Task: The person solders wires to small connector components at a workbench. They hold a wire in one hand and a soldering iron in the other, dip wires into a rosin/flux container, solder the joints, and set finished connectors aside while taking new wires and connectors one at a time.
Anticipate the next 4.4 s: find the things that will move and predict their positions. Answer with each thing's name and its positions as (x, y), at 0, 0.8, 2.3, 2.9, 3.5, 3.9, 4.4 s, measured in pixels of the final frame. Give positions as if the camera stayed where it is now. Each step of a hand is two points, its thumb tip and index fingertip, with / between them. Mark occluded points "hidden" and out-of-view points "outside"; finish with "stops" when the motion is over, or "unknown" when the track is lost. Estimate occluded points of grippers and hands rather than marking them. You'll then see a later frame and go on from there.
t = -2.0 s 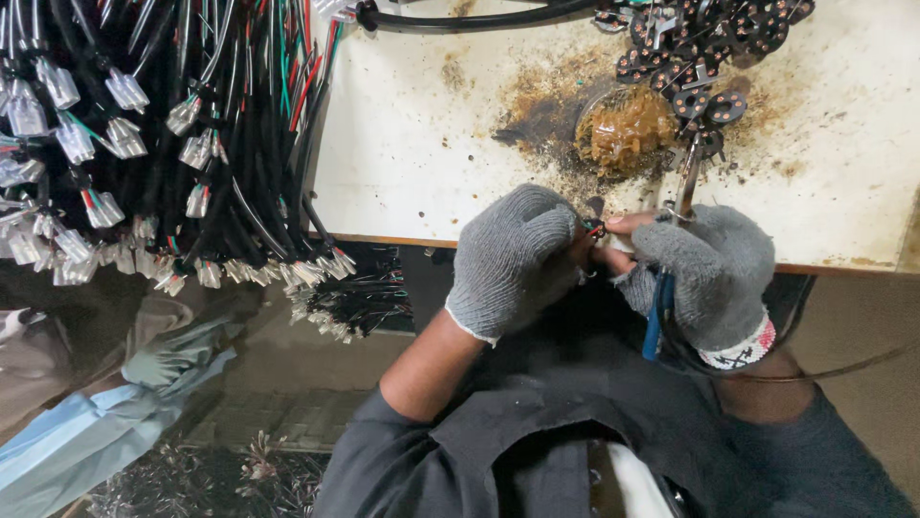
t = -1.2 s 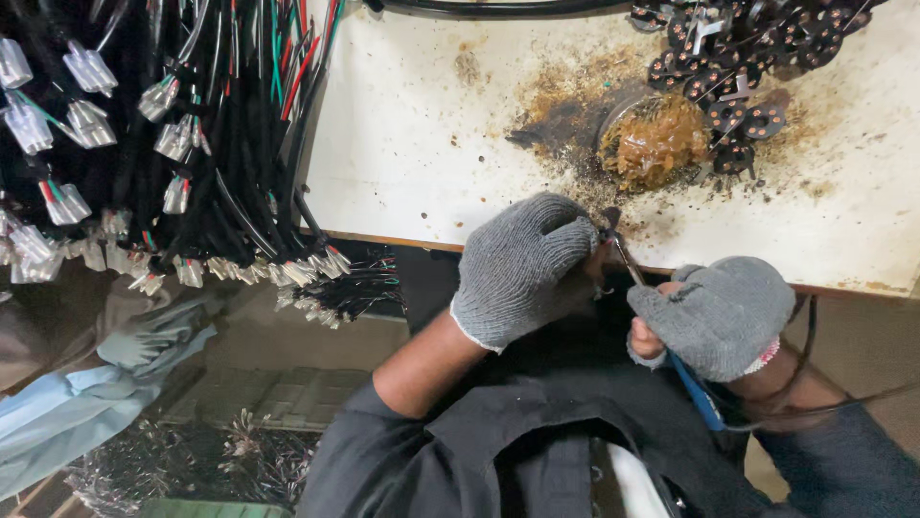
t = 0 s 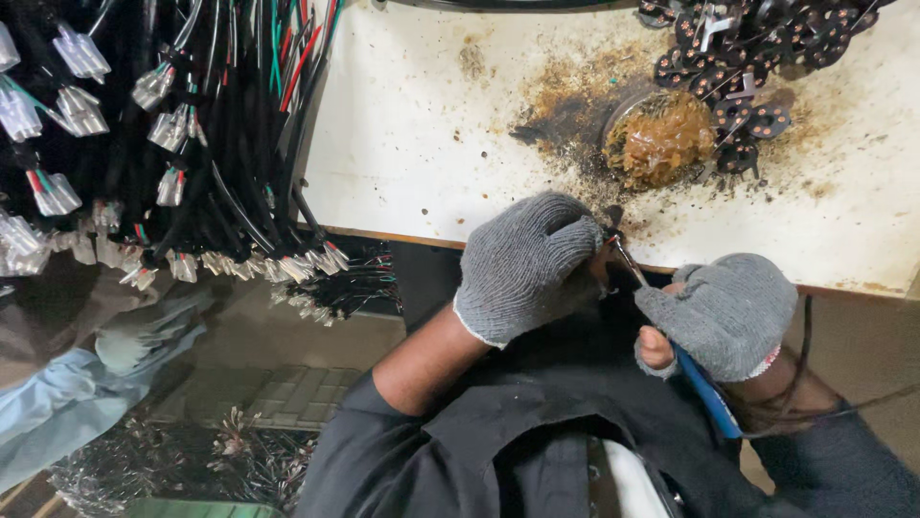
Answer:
blue-handled soldering iron: (671, 340) (856, 275) (770, 291) (681, 276) (699, 258) (723, 247) (714, 243)
black cable with coloured wires and clear plug: (553, 259) (552, 252) (548, 253) (496, 276) outside stops
black cable with coloured wires and clear plug: hidden hidden hidden hidden hidden (263, 124) (154, 193)
left hand: (599, 274)/(598, 236) (600, 260)/(593, 240) (605, 242)/(590, 237) (508, 299)/(501, 272) (646, 323)/(669, 315) (293, 148)/(261, 130) (229, 201)/(203, 193)
right hand: (639, 328)/(648, 302) (772, 295)/(738, 239) (672, 256)/(697, 239) (617, 246)/(646, 245) (650, 234)/(662, 227) (673, 219)/(677, 222) (665, 226)/(675, 224)

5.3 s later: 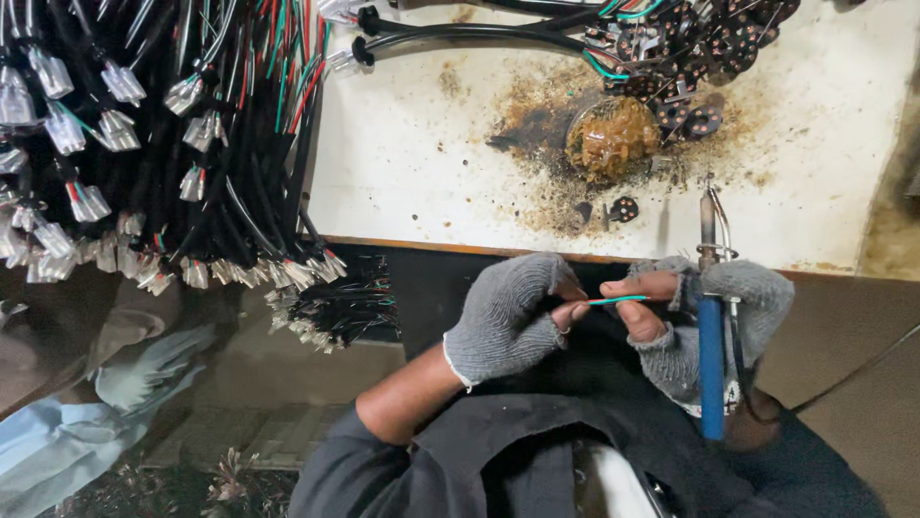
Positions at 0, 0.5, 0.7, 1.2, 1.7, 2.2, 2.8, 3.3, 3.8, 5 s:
blue-handled soldering iron: (710, 307) (723, 331) (721, 320) (712, 276) (711, 283) (704, 291) (750, 270) (709, 244) (681, 238) (677, 320)
black cable with coloured wires and clear plug: (517, 314) (511, 306) (508, 310) (514, 297) (511, 305) (513, 297) (485, 267) (490, 207) (487, 193) (513, 263)
small round black connector: (624, 210) (624, 210) (624, 210) (624, 210) (624, 210) (624, 210) (624, 210) (621, 212) (622, 212) (598, 230)
left hand: (582, 310)/(569, 307) (570, 297)/(559, 250) (576, 294)/(589, 287) (572, 284)/(581, 279) (581, 311)/(574, 296) (584, 300)/(577, 286) (560, 246)/(544, 247) (562, 188)/(540, 182) (565, 167)/(538, 167) (583, 259)/(565, 242)
right hand: (623, 299)/(622, 292) (616, 310)/(616, 294) (615, 301)/(615, 297) (621, 274)/(629, 266) (611, 293)/(623, 282) (626, 279)/(659, 273) (632, 248)/(653, 250) (634, 226)/(676, 227) (635, 220)/(631, 206) (642, 310)/(655, 287)

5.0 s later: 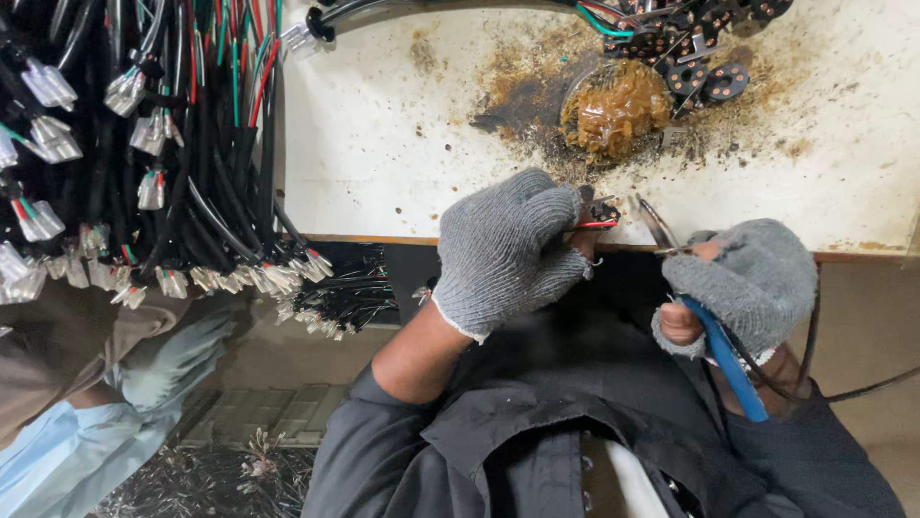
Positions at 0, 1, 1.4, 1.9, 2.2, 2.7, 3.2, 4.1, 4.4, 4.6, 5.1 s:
blue-handled soldering iron: (696, 307) (681, 314) (692, 315) (677, 316) (678, 313) (747, 277) (750, 244) (724, 265) (733, 257) (717, 277) (798, 233)
black cable with coloured wires and clear plug: (510, 252) (514, 250) (513, 251) (513, 248) (512, 245) (510, 245) (510, 246) (518, 264) (518, 269) (513, 271) (468, 174)
small round black connector: (604, 213) (606, 212) (606, 213) (609, 215) (609, 212) (607, 210) (607, 212) (590, 188) (597, 192) (576, 193) (535, 56)
left hand: (588, 244)/(567, 226) (596, 251)/(572, 228) (596, 258)/(573, 224) (594, 259)/(574, 224) (597, 249)/(575, 223) (597, 237)/(567, 222) (594, 249)/(575, 220) (591, 265)/(585, 250) (589, 286)/(583, 262) (596, 283)/(575, 268) (556, 149)/(533, 150)
right hand: (656, 296)/(671, 270) (652, 298)/(648, 273) (666, 297)/(658, 271) (655, 308)/(651, 287) (650, 302)/(642, 282) (697, 250)/(718, 216) (653, 247)/(672, 209) (625, 266)/(634, 257) (620, 269)/(633, 254) (611, 274)/(634, 259) (681, 207)/(709, 200)

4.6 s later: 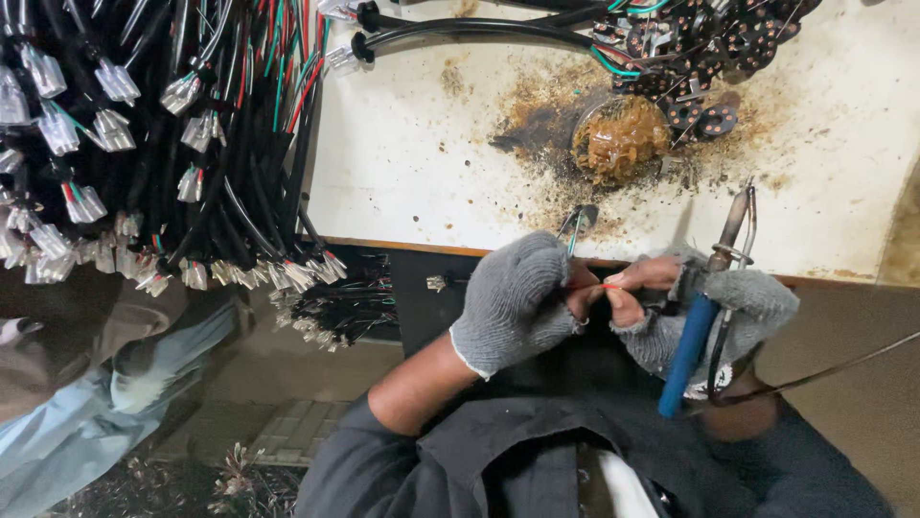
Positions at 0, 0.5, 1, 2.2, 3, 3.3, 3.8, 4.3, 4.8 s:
blue-handled soldering iron: (707, 299) (780, 262) (770, 272) (666, 268) (659, 271) (667, 327) (655, 337) (661, 333) (662, 338)
black cable with coloured wires and clear plug: (517, 285) (484, 191) (495, 190) (514, 266) stops
small round black connector: (581, 214) (551, 91) (549, 95) (596, 239) stops
left hand: (596, 299)/(577, 284) (566, 173)/(545, 173) (576, 172)/(556, 166) (583, 269)/(569, 249) (587, 256)/(574, 245) (590, 258)/(572, 252) (589, 273)/(581, 254) (591, 259)/(581, 245) (596, 255)/(586, 243)
right hand: (610, 293)/(631, 279) (675, 233)/(701, 229) (680, 254)/(688, 235) (610, 243)/(608, 226) (612, 273)/(601, 235) (623, 332)/(639, 288) (635, 323)/(637, 312) (640, 317)/(631, 294) (641, 332)/(635, 307)

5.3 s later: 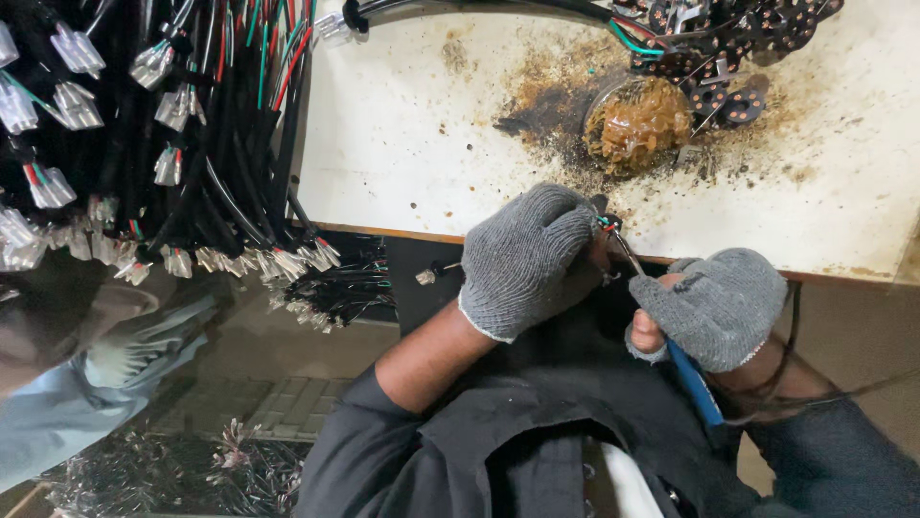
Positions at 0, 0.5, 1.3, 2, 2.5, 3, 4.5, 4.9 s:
blue-handled soldering iron: (666, 327) (830, 267) (820, 228) (791, 237) (803, 235) (849, 252) (779, 239) (752, 254)
small round black connector: hidden hidden (684, 220) (678, 226) (679, 229) (655, 224) (680, 214) (678, 220)
left hand: (600, 249)/(590, 228) (598, 234)/(591, 223) (595, 229)/(588, 224) (603, 227)/(591, 227) (600, 227)/(591, 229) (602, 223)/(592, 225) (608, 242)/(590, 236) (603, 253)/(588, 239)
right hand: (642, 312)/(642, 285) (808, 279)/(756, 217) (705, 198)/(793, 161) (681, 232)/(740, 210) (685, 234)/(799, 189) (747, 239)/(768, 225) (681, 227)/(708, 211) (636, 246)/(679, 197)

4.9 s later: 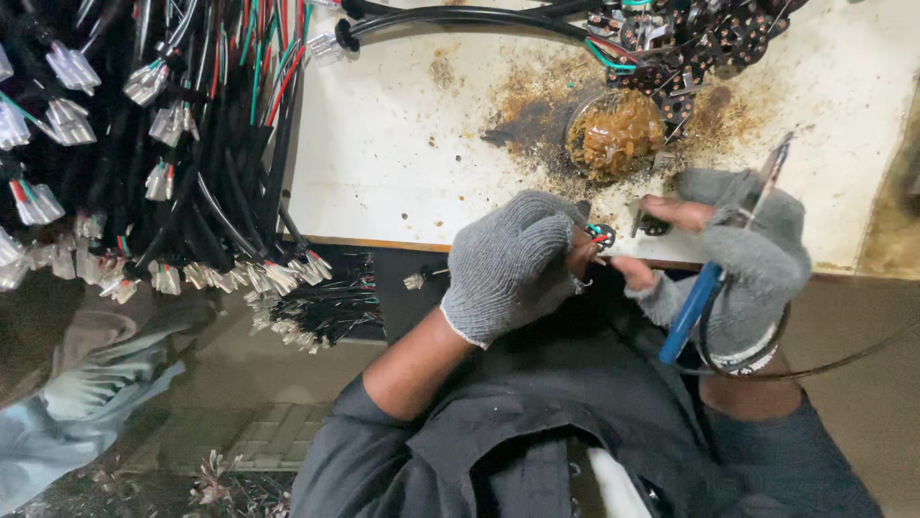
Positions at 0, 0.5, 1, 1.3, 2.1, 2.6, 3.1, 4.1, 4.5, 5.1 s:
blue-handled soldering iron: (723, 252) (701, 260) (712, 237) (696, 243) (683, 248) (710, 267) (686, 274) (700, 272) (696, 276) (707, 275)
black cable with coloured wires and clear plug: (506, 260) (524, 279) outside hidden hidden hidden hidden hidden hidden hidden
black cable with coloured wires and clear plug: hidden hidden hidden hidden (24, 314) (513, 310) (515, 300) (513, 286) stops
small round black connector: (602, 236) (623, 243) hidden hidden hidden hidden hidden hidden hidden hidden
small round black connector: (654, 223) (655, 222) (655, 220) (630, 215) (619, 217) stops
left hand: (586, 258)/(572, 245) (554, 289)/(558, 233) (634, 99)/(639, 22) (543, 305)/(547, 294) outside (521, 339)/(518, 316) (570, 274)/(563, 283) (570, 292)/(552, 298) (567, 295)/(559, 293) (576, 308)/(579, 278)
right hand: (617, 249)/(654, 202) (608, 272)/(631, 219) (647, 215)/(670, 197) (630, 227)/(645, 216) (617, 229)/(643, 242) (611, 275)/(619, 263) (605, 280)/(674, 248) (589, 280)/(628, 252) (607, 279)/(671, 247) (610, 297)/(686, 251)

